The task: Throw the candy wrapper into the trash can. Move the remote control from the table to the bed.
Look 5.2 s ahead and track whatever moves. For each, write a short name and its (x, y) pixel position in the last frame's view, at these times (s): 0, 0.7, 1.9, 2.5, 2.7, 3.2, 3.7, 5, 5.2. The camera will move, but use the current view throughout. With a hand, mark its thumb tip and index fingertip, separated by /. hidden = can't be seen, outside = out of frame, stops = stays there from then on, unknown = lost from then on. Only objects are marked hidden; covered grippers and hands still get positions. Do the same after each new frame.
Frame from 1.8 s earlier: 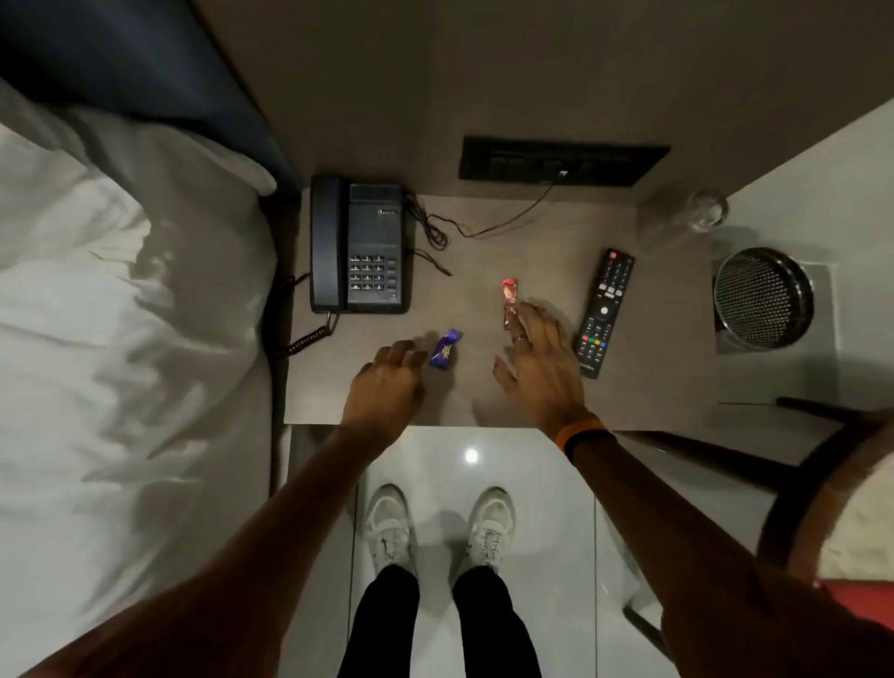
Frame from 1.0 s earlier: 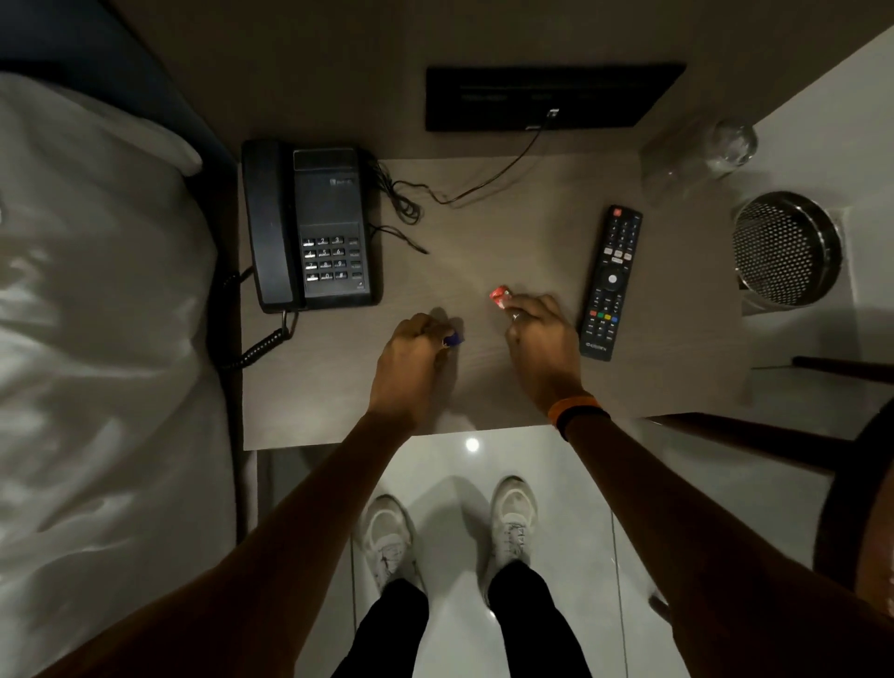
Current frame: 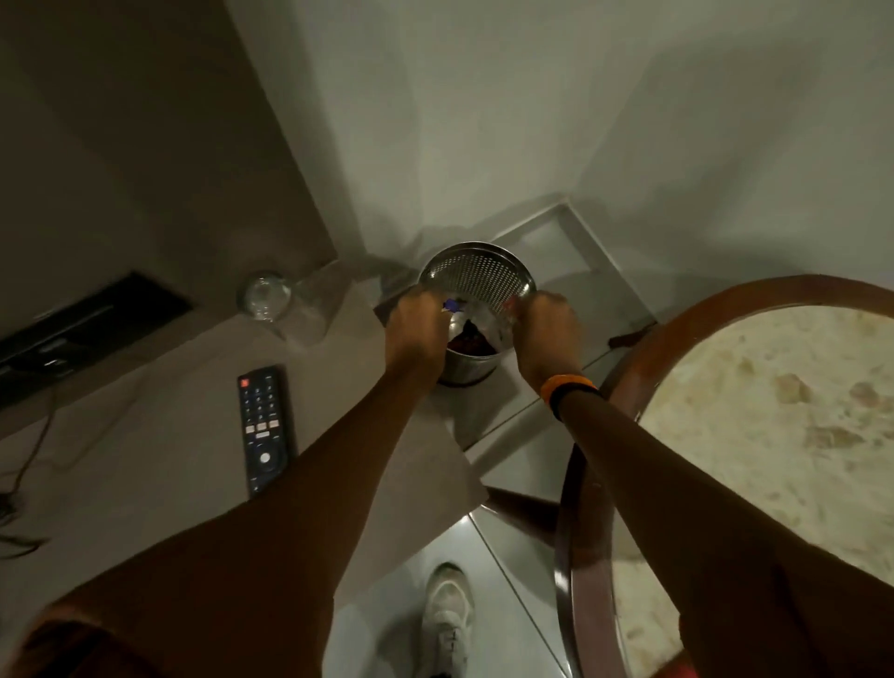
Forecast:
black remote control: (264, 433) (264, 433) (264, 433) (255, 462) (188, 510) outside hidden hidden hidden
left hand: (437, 306)/(439, 298) (445, 331)/(433, 298) (244, 524)/(204, 483) (251, 501)/(229, 463) (158, 558)/(148, 520) outside unknown
right hand: (528, 313)/(520, 309) (493, 325)/(496, 301) (298, 494)/(312, 466) (270, 480)/(274, 476) (203, 528)/(212, 502) outside unknown

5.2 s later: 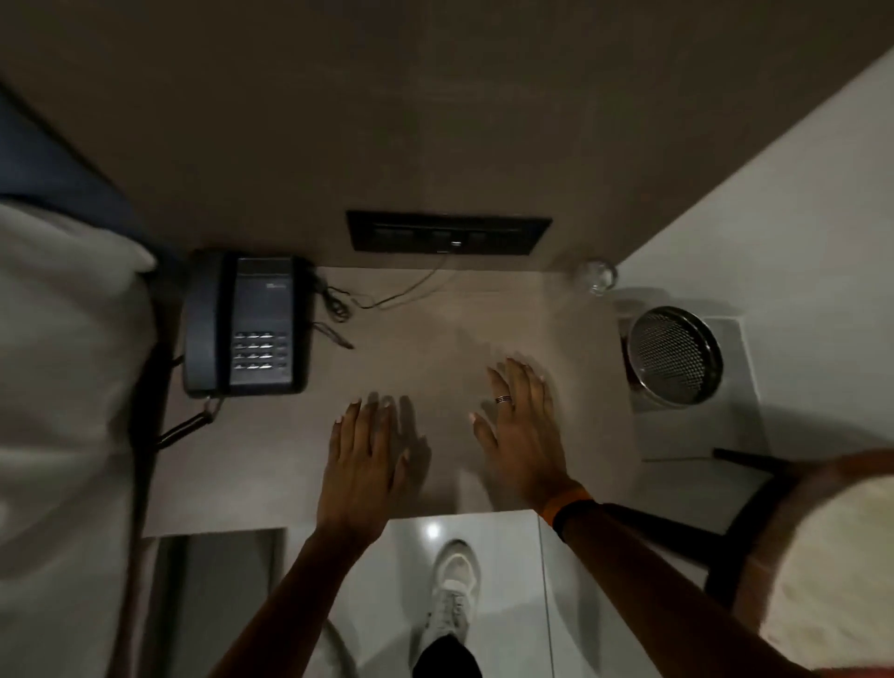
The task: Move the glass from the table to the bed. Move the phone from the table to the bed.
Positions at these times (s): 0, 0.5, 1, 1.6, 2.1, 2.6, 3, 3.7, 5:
clear drinking glass: (583, 282) (583, 282) (552, 292) (143, 401) hidden outside outside outside outside
black corded telephone: (247, 324) (247, 324) (247, 324) (247, 324) (247, 324) (247, 324) (247, 324) (247, 324) (265, 322)
left hand: (402, 451)/(380, 415) (556, 326)/(533, 291) (545, 319)/(536, 301) (151, 437)/(116, 387) unknown
right hand: (475, 412)/(496, 373) (581, 320)/(604, 289) (556, 312)/(555, 301) (202, 430)/(183, 380) outside outside outside outside (282, 334)/(302, 326)

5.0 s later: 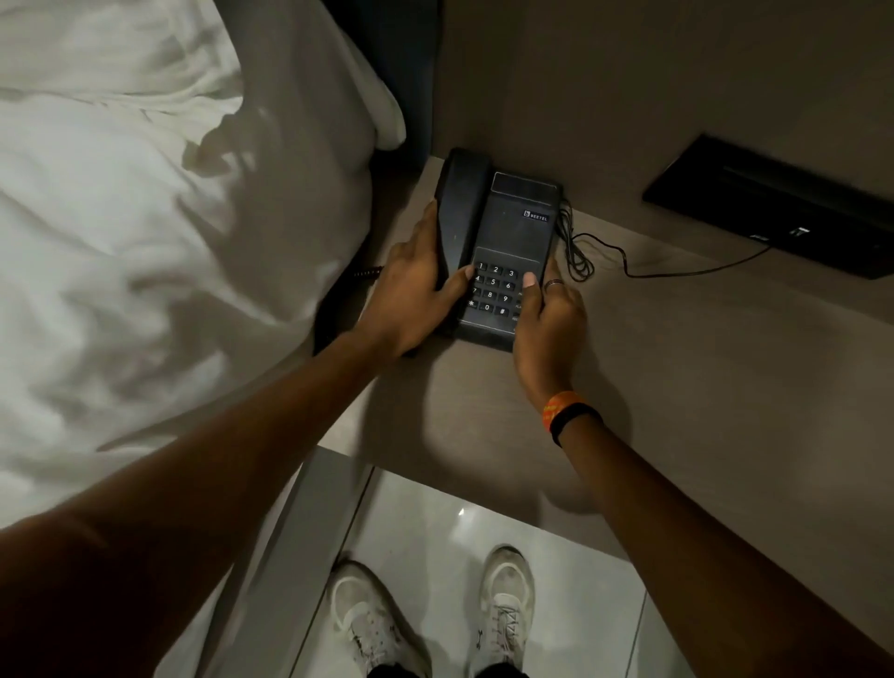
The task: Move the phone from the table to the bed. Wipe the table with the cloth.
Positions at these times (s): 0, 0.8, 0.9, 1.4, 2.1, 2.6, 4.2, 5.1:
black corded telephone: (496, 252) (226, 222) (101, 196) outside outside stops
left hand: (476, 265)/(438, 198) (143, 305)/outside outside outside outside (406, 434)/(388, 347) outside (764, 652)/(808, 622)
right hand: (532, 273)/(540, 271) (337, 214)/(363, 132) (172, 148)/(200, 46) outside outside (462, 371)/(475, 322) outside outside/(860, 607)

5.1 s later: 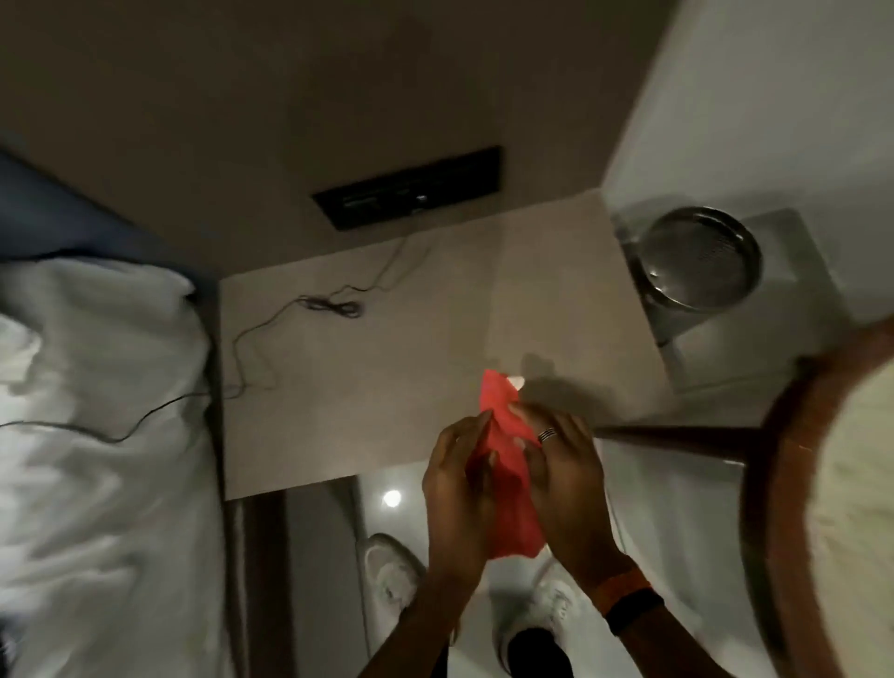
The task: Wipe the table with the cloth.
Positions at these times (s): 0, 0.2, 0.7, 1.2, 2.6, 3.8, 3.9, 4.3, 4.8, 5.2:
red cloth: (508, 464) (404, 465) (314, 433) (300, 434) (343, 363) (373, 399) (387, 358) (377, 292) (442, 319) (446, 427)
left hand: (466, 454)/(477, 424) (371, 463)/(370, 430) (270, 452)/(266, 429) (204, 395)/(205, 387) (297, 422)/(269, 391) (333, 393)/(316, 361) (338, 377)/(321, 346) (342, 338)/(332, 309) (370, 371)/(358, 338) (395, 426)/(380, 390)
right hand: (514, 436)/(500, 399) (400, 439)/(387, 407) (289, 443)/(296, 409) (272, 450)/(271, 407) (323, 384)/(323, 343) (352, 407)/(349, 369) (365, 372)/(362, 332) (357, 305)/(353, 273) (417, 339)/(420, 297) (435, 444)/(424, 402)

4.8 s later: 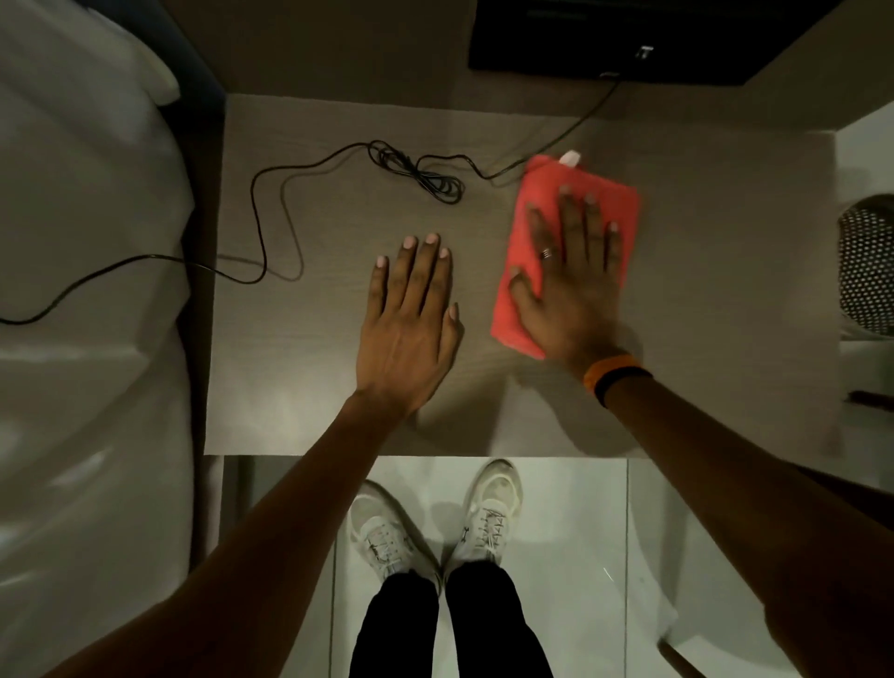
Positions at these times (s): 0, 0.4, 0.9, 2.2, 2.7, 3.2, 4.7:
red cloth: (566, 259) (544, 417) (582, 240) (733, 258) (700, 413) (796, 282) (533, 396)
left hand: (445, 311)/(433, 256) (467, 397)/(453, 341) (535, 271)/(516, 218) (657, 262)/(648, 212) (646, 384)/(641, 329) (698, 331)/(697, 276) (472, 361)/(458, 304)
right hand: (518, 278)/(538, 216) (521, 434)/(518, 374) (550, 245)/(555, 188) (678, 261)/(719, 211) (652, 411)/(687, 354) (764, 281)/(807, 231) (487, 399)/(518, 344)

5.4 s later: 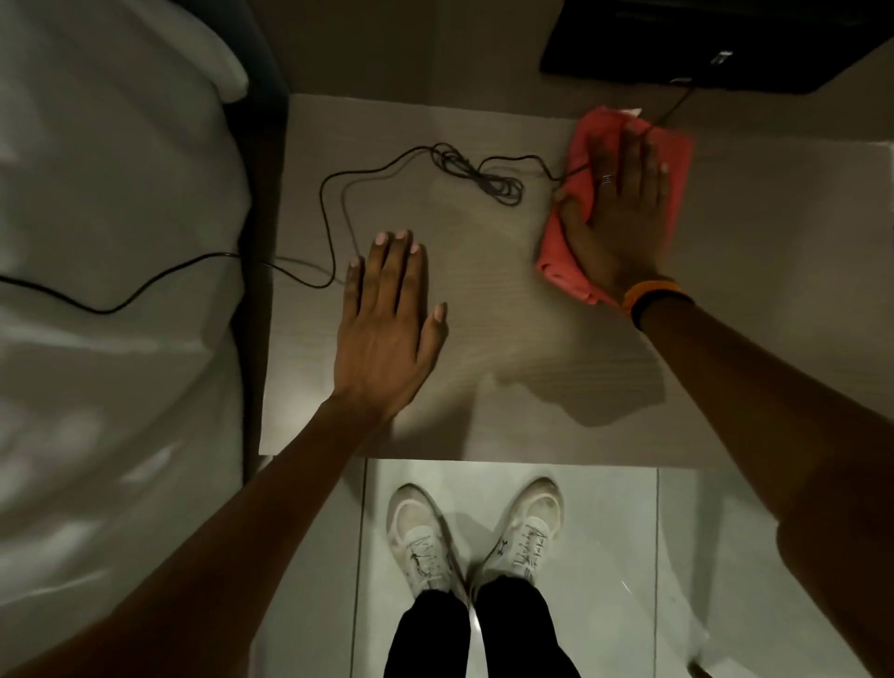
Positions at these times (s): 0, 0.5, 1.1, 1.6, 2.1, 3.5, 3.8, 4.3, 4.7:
red cloth: (615, 206) (436, 188) (364, 368) (452, 419) (604, 422) (794, 450) (828, 403) stops
left hand: (429, 304)/(401, 245) (347, 276)/(315, 223) (268, 329)/(234, 284) (322, 398)/(295, 346) (465, 398)/(448, 341) (480, 505)/(470, 436) (582, 444)/(580, 384) (598, 394)/(574, 323) (139, 386)/outside
right hand: (560, 198)/(598, 145) (392, 200)/(402, 143) (312, 420)/(303, 361) (453, 473)/(404, 430) (573, 437)/(576, 371) (828, 460)/(822, 416) (810, 396)/(817, 357) (681, 384)/(708, 334) (219, 381)/(203, 240)

